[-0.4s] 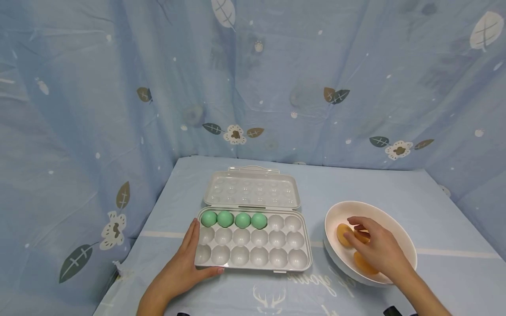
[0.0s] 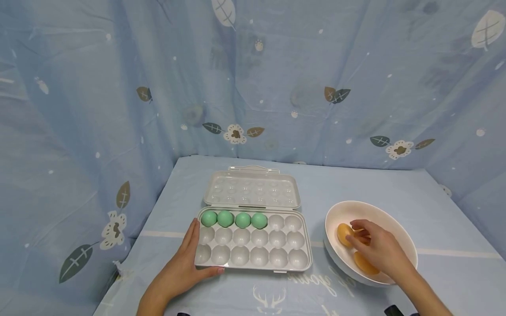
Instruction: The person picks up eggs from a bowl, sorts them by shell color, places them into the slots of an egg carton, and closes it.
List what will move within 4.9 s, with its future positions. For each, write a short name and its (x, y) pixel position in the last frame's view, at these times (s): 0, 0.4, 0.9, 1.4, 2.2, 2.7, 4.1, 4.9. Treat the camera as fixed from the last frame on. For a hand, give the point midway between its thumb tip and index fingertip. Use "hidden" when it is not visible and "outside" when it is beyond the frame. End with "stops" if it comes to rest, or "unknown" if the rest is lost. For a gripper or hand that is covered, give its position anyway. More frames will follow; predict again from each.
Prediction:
orange egg: (345, 234) (337, 237) (336, 237) (335, 229) (314, 220) (288, 224) (227, 226) (210, 229)
right hand: (345, 233) (333, 236) (329, 236) (328, 228) (307, 220) (280, 224) (220, 225) (202, 230)

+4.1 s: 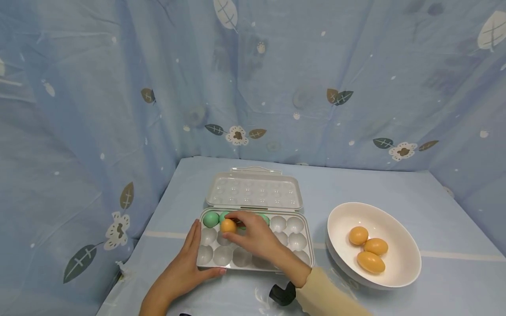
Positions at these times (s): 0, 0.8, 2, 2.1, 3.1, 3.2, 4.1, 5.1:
orange egg: (229, 227) (211, 230) (208, 236) stops
orange egg: (359, 235) (359, 235) (359, 235) (359, 235) (359, 235) (359, 235) (359, 235) (346, 237)
right hand: (221, 227) (204, 231) (222, 233) (226, 232) (304, 228) (310, 228) (344, 234) (342, 240)

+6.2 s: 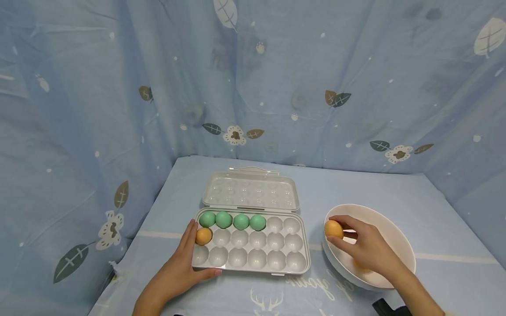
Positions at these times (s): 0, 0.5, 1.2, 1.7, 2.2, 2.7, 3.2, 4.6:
orange egg: (334, 230) (313, 230) (269, 231) (246, 229) (225, 231) (221, 236) stops
right hand: (326, 230) (306, 231) (262, 233) (239, 231) (218, 233) (214, 236) (241, 223) (353, 234)

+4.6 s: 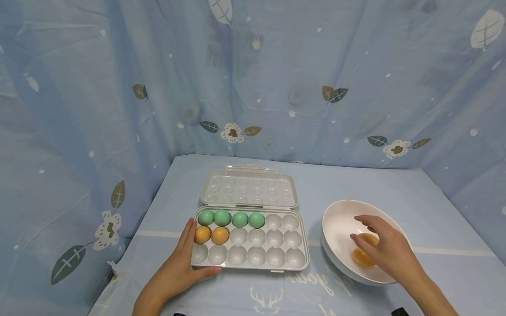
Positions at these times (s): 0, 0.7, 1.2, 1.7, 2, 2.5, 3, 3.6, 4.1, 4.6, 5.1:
orange egg: (368, 241) (364, 240) (341, 240) (334, 241) (333, 236) (333, 226) (316, 223) (284, 223) (259, 226) (243, 231) (238, 234)
right hand: (352, 230) (358, 240) (338, 243) (327, 242) (326, 238) (325, 227) (309, 223) (278, 224) (252, 228) (236, 232) (230, 236)

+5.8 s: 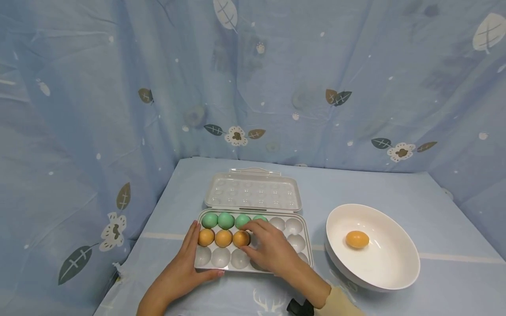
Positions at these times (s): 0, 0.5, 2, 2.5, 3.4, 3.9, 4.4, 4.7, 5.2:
orange egg: (357, 240) (357, 240) (357, 240) (359, 240) (337, 240) (337, 229) (326, 221) (315, 220) (293, 221)
right hand: (238, 240) (271, 225) (346, 230) (355, 240) (331, 242) (331, 228) (321, 221) (309, 220) (288, 223)

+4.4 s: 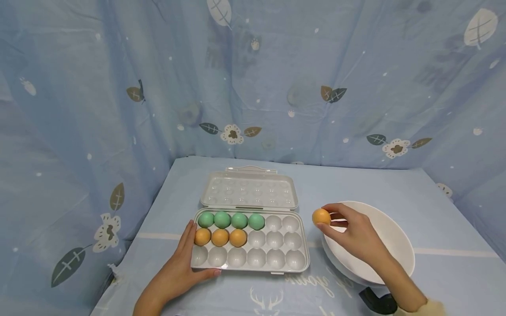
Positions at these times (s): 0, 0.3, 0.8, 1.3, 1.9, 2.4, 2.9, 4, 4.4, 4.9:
orange egg: (321, 218) (310, 217) (289, 218) (273, 224) (261, 231) (257, 235) stops
right hand: (317, 218) (306, 218) (284, 220) (268, 226) (256, 233) (253, 238) (252, 239) (273, 191) (279, 182) (280, 176)

